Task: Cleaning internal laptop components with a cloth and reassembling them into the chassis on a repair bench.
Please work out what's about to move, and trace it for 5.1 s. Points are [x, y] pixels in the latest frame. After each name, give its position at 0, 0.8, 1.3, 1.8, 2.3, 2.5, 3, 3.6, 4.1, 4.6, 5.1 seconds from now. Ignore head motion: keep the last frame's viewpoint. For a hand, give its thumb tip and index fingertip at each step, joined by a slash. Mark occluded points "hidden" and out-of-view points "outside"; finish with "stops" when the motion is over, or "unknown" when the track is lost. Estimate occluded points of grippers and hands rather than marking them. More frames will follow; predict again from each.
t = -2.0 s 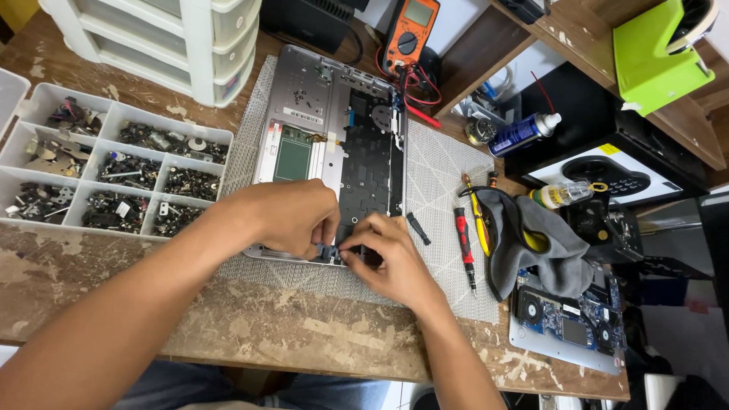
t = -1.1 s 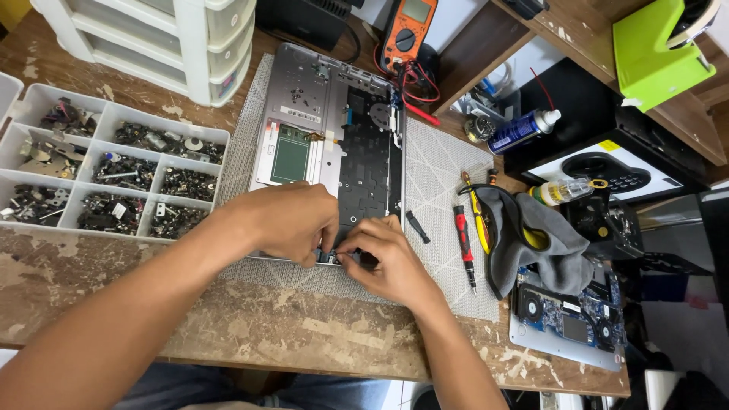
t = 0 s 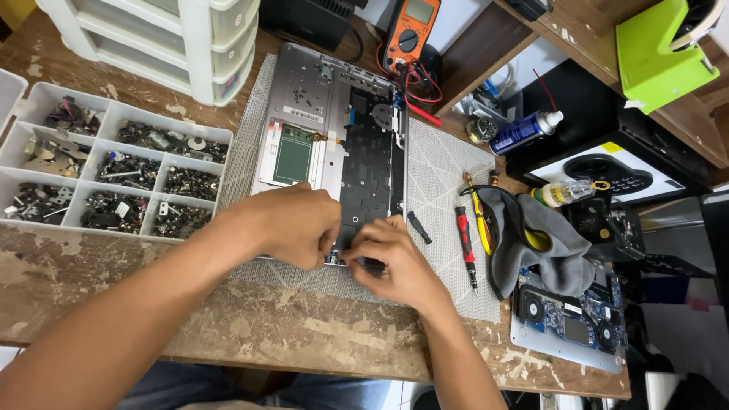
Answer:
small blue circuit board: [334, 256] [334, 257] [331, 259] [333, 258] [333, 260] [333, 259] [335, 254] [323, 250] [330, 241] [326, 249] [333, 244]
left hand: [309, 257]/[318, 259] [314, 253]/[326, 259] [312, 253]/[325, 260] [307, 261]/[320, 265] [315, 253]/[329, 260] [312, 253]/[326, 261] [316, 251]/[326, 253] [318, 237]/[322, 243] [314, 235]/[323, 239] [298, 245]/[313, 250] [319, 241]/[345, 231]
right hand: [347, 266]/[344, 266] [349, 254]/[345, 251] [348, 262]/[342, 262] [349, 262]/[343, 264] [347, 263]/[341, 260] [345, 260]/[340, 257] [350, 257]/[342, 253] [337, 269]/[336, 261] [335, 254]/[336, 251] [340, 265]/[339, 263] [341, 259]/[336, 249]

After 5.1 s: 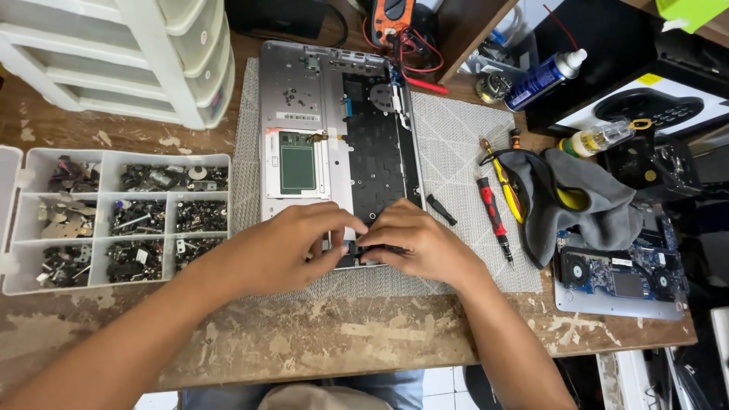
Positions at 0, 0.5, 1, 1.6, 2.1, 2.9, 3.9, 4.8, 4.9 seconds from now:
small blue circuit board: [352, 247] [349, 243] [348, 245] [347, 251] [348, 255] [350, 258] stops
left hand: [336, 249]/[362, 234] [317, 254]/[330, 237] [314, 252]/[327, 256] [321, 256]/[323, 253] [329, 265]/[337, 254] [333, 266]/[337, 264] [332, 264]/[340, 263] [333, 267]/[339, 266] [330, 267]/[336, 269]
right hand: [364, 258]/[357, 251] [368, 259]/[360, 250] [368, 257]/[365, 255] [368, 262]/[363, 262] stops

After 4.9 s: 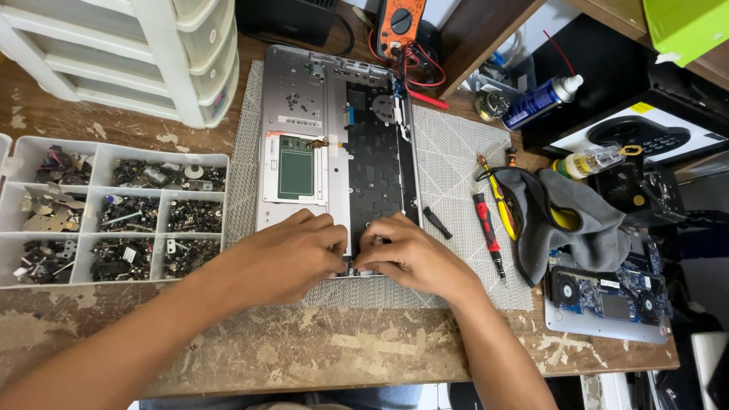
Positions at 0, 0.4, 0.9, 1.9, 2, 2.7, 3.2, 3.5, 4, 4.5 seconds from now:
silver laptop chassis: [338, 159] [338, 159] [338, 159] [338, 159] [338, 159] [339, 164] [343, 191] [346, 197] [363, 203] [372, 203]
small blue circuit board: [347, 270] [348, 269] [350, 268] [349, 269] [350, 269] [349, 270] [340, 304] [335, 312] [311, 280] [298, 269]
left hand: [323, 275]/[329, 277] [322, 268]/[330, 272] [330, 287]/[335, 277] [339, 281]/[330, 274] [340, 281]/[332, 272] [323, 283]/[333, 272] [312, 329]/[330, 309] [305, 336]/[327, 313] [274, 285]/[299, 277] [257, 260]/[285, 261]
right hand: [366, 270]/[359, 273] [375, 264]/[364, 266] [380, 244]/[372, 245] [388, 233]/[384, 230] [393, 227]/[385, 224] [409, 199]/[406, 185] [415, 236]/[419, 228] [416, 248]/[421, 241] [419, 264]/[417, 257] [414, 267]/[402, 258]

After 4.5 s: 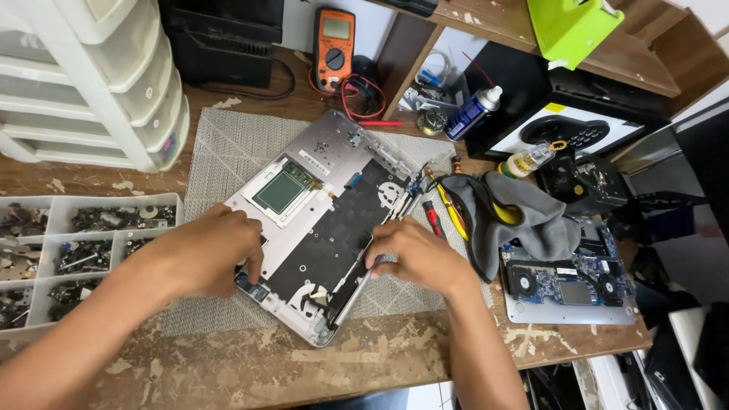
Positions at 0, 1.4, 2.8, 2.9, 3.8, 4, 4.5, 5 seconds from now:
silver laptop chassis: [325, 221] [322, 201] [308, 196] [309, 197] [309, 205] [302, 199] stops
small blue circuit board: [255, 289] hidden [223, 202] stops
red and black screwdriver: [437, 225] [437, 225] [437, 225] [437, 225] [474, 205] [445, 194] [139, 235] [179, 237]
left hand: [216, 286]/[243, 284] [258, 239]/[269, 221] [267, 270]/[286, 263] [269, 267]/[282, 261] [277, 255]/[270, 262] [266, 240]/[269, 246] [250, 225]/[239, 230] [268, 234]/[255, 199]
right hand: [371, 276]/[358, 269] [333, 275]/[330, 270] [361, 234]/[361, 239] [398, 212]/[402, 218] [479, 205]/[486, 196] [471, 186]/[487, 188] [256, 230]/[276, 197] [296, 236]/[315, 196]

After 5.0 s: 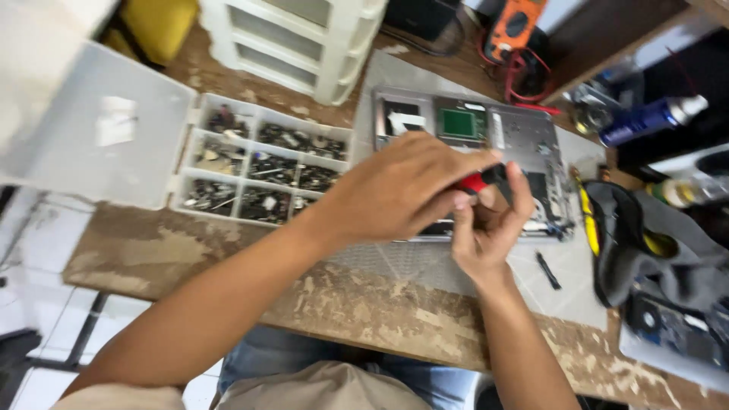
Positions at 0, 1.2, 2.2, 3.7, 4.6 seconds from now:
red and black screwdriver: [469, 182] [469, 197] [467, 197] [457, 199] [451, 199]
left hand: [470, 196]/[496, 159] [466, 196]/[493, 175] [458, 202]/[495, 187] [459, 206]/[499, 193] [459, 215]/[447, 205]
right hand: [465, 202]/[510, 169] [447, 205]/[474, 185] [432, 201]/[468, 180] [428, 205]/[470, 194] [425, 215]/[465, 198]

